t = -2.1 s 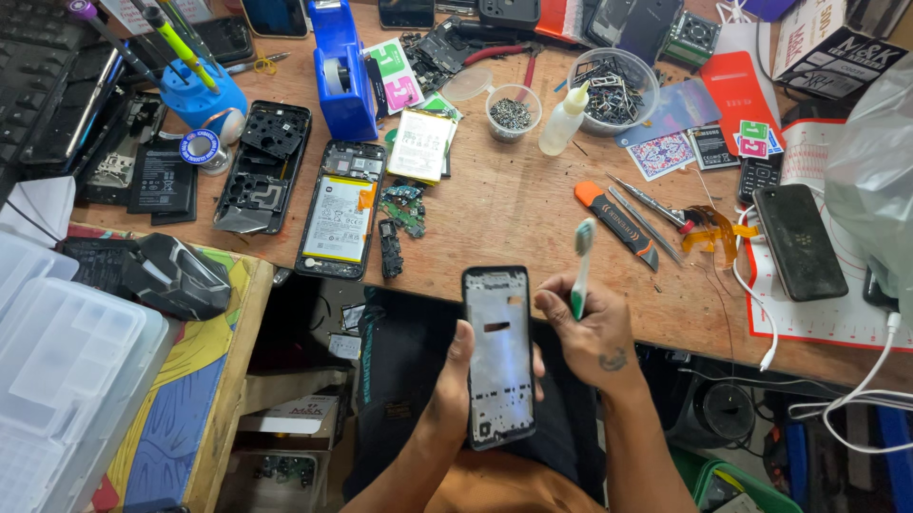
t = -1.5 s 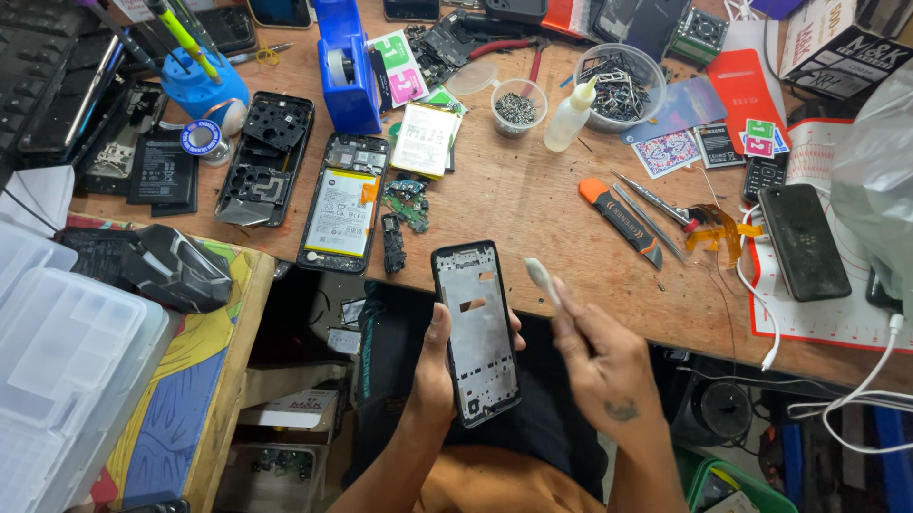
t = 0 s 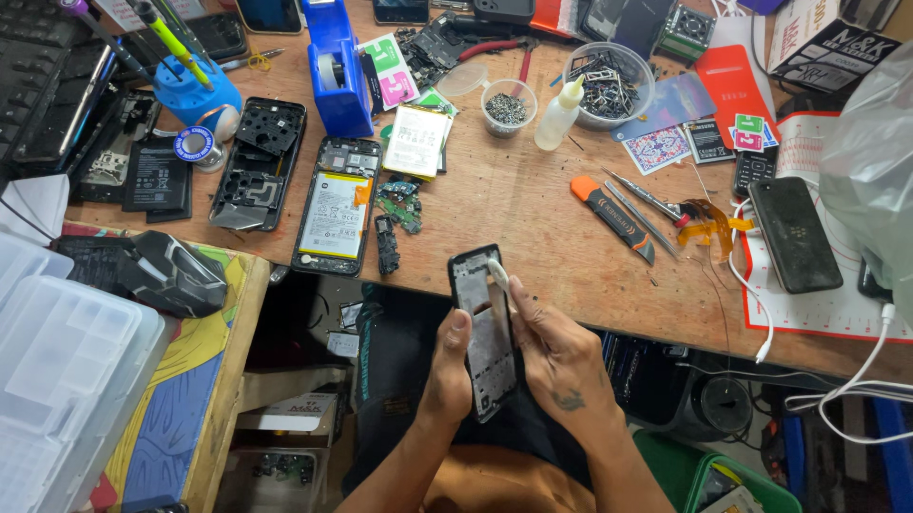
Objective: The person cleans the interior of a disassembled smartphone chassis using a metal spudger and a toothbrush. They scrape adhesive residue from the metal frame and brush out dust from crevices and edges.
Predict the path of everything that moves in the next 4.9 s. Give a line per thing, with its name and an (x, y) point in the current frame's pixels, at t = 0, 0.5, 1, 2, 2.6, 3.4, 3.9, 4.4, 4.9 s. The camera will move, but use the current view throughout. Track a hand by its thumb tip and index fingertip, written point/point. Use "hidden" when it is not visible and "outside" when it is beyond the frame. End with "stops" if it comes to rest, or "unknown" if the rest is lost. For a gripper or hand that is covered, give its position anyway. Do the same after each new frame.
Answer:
black-edged metal smartphone chassis: (484, 332) (467, 318) (476, 338) (504, 349) (498, 355) (505, 357) stops
white and green toothbrush: (525, 315) (551, 328) (528, 291) (546, 273) (536, 283) (535, 300) stops
left hand: (455, 319)/(504, 309) (426, 294)/(487, 294) (436, 305)/(494, 302) (501, 330)/(517, 291) (481, 314)/(508, 295) (517, 329)/(502, 275) (524, 342)/(503, 278) (494, 324)/(508, 289) (500, 330)/(510, 286)
right hand: (513, 326)/(513, 276) (536, 339)/(532, 295) (520, 295)/(516, 248) (519, 276)/(513, 274) (511, 288)/(502, 280) (511, 285)/(503, 282) stops

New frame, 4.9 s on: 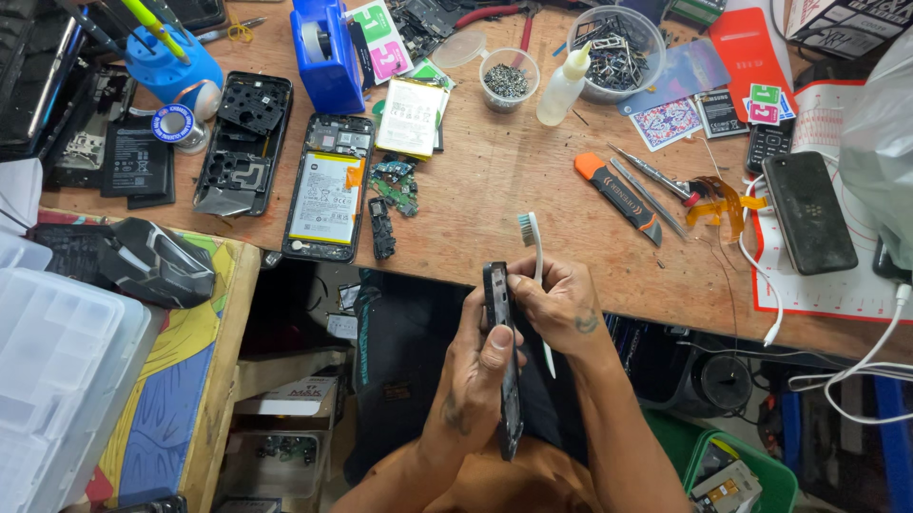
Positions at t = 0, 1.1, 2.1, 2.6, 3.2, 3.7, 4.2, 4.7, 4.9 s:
black-edged metal smartphone chassis: (504, 359) (516, 359) (504, 356) (492, 345) (493, 349) (514, 362) (505, 363) (518, 360) (521, 360)
white and green toothbrush: (539, 292) (545, 289) (546, 284) (553, 292) (546, 311) (552, 304) (567, 309) (557, 306) (558, 302)
left hand: (500, 330)/(510, 280) (532, 341)/(510, 273) (509, 328)/(509, 283) (473, 319)/(501, 292) (464, 324)/(509, 300) (496, 355)/(532, 308) (469, 337)/(521, 303) (535, 340)/(503, 272) (539, 341)/(509, 271)
right hand: (514, 277)/(506, 277) (515, 278)/(520, 270) (523, 274)/(524, 277) (541, 270)/(534, 298) (513, 286)/(508, 301) (532, 264)/(521, 312) (528, 289)/(518, 287) (521, 288)/(525, 287) (527, 289)/(528, 288)

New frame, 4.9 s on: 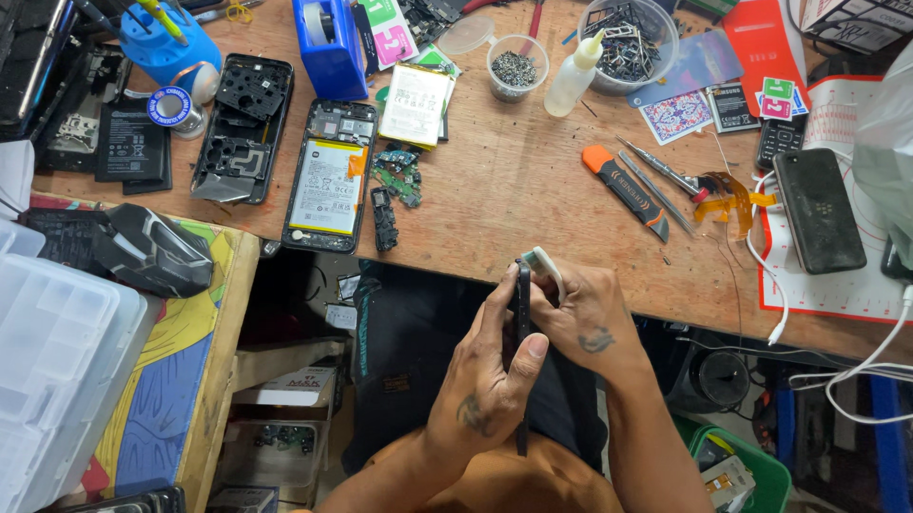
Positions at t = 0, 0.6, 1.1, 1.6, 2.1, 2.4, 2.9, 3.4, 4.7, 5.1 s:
black-edged metal smartphone chassis: (524, 356) (510, 353) (479, 281) (474, 260) (468, 271) (455, 258) (455, 256) (455, 252) (450, 250) (448, 256)
white and green toothbrush: (562, 298) (574, 296) (569, 229) stops
thin metal spudger: (658, 194) (658, 194) (658, 194) (648, 180) (591, 230) (529, 268) (512, 278) (512, 276) (481, 221) (471, 215)
left hand: (543, 338)/(513, 266) (514, 327)/(514, 274) (464, 251)/(470, 220) (479, 260)/(477, 252) (474, 270)/(466, 264) (452, 252)/(431, 211) (456, 247)/(445, 243) (450, 249)/(397, 174) (445, 244)/(399, 171) (447, 254)/(410, 181)
right hand: (531, 284)/(532, 283) (540, 279)/(538, 284) (567, 204)/(569, 177) (662, 192)/(660, 177) (576, 253)/(597, 250) (525, 281)/(547, 282) (511, 289)/(509, 284) (510, 285)/(510, 285) (489, 236)/(491, 236) (477, 227)/(482, 234)

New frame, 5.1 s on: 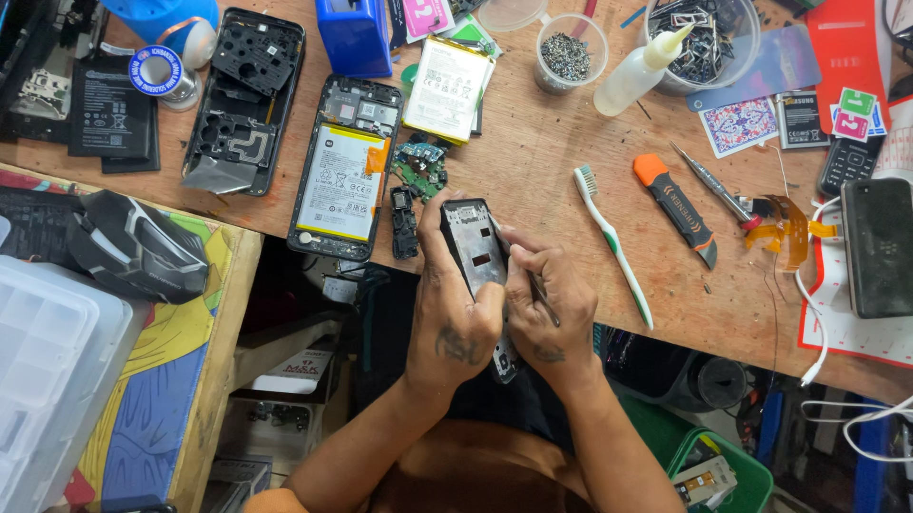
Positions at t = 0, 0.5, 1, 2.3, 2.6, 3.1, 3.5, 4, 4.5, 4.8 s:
black-edged metal smartphone chassis: (481, 289) (482, 289) (487, 293) (491, 297) (490, 298) (495, 296) (496, 297) (499, 295) (502, 296) (507, 298)
thin metal spudger: (531, 275) (528, 271) (533, 277) (543, 284) (544, 282) (554, 290) (553, 286) (564, 315) (580, 345) (590, 363)
right hand: (514, 254)/(519, 263) (514, 255)/(521, 257) (518, 257)/(522, 258) (532, 274)/(531, 271) (532, 267)/(531, 265) (542, 278)/(541, 276) (541, 274)/(540, 271) (552, 298)/(547, 297) (571, 326)/(565, 324) (578, 344)/(573, 343)

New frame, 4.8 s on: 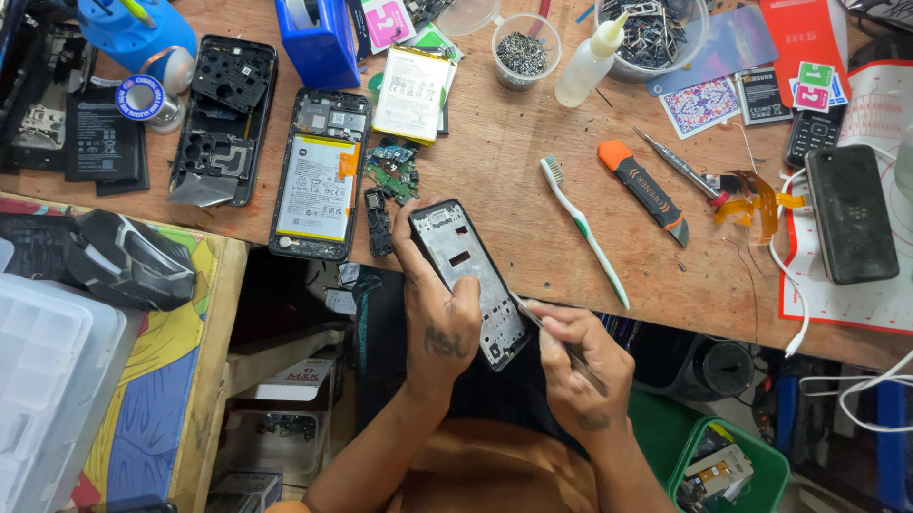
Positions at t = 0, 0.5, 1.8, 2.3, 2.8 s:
black-edged metal smartphone chassis: (471, 284) (466, 288) (482, 301) (497, 329) (538, 300)
thin metal spudger: (559, 343) (523, 265) (562, 230) stops
left hand: (458, 276)/(414, 200) (454, 279)/(409, 207) (528, 294)/(443, 221) (417, 267)/(421, 263) (462, 316)/(466, 306)
right hand: (548, 326)/(544, 326) (511, 257)/(503, 248) (507, 335)/(519, 297) (574, 351)/(563, 275) (494, 395)/(512, 252)

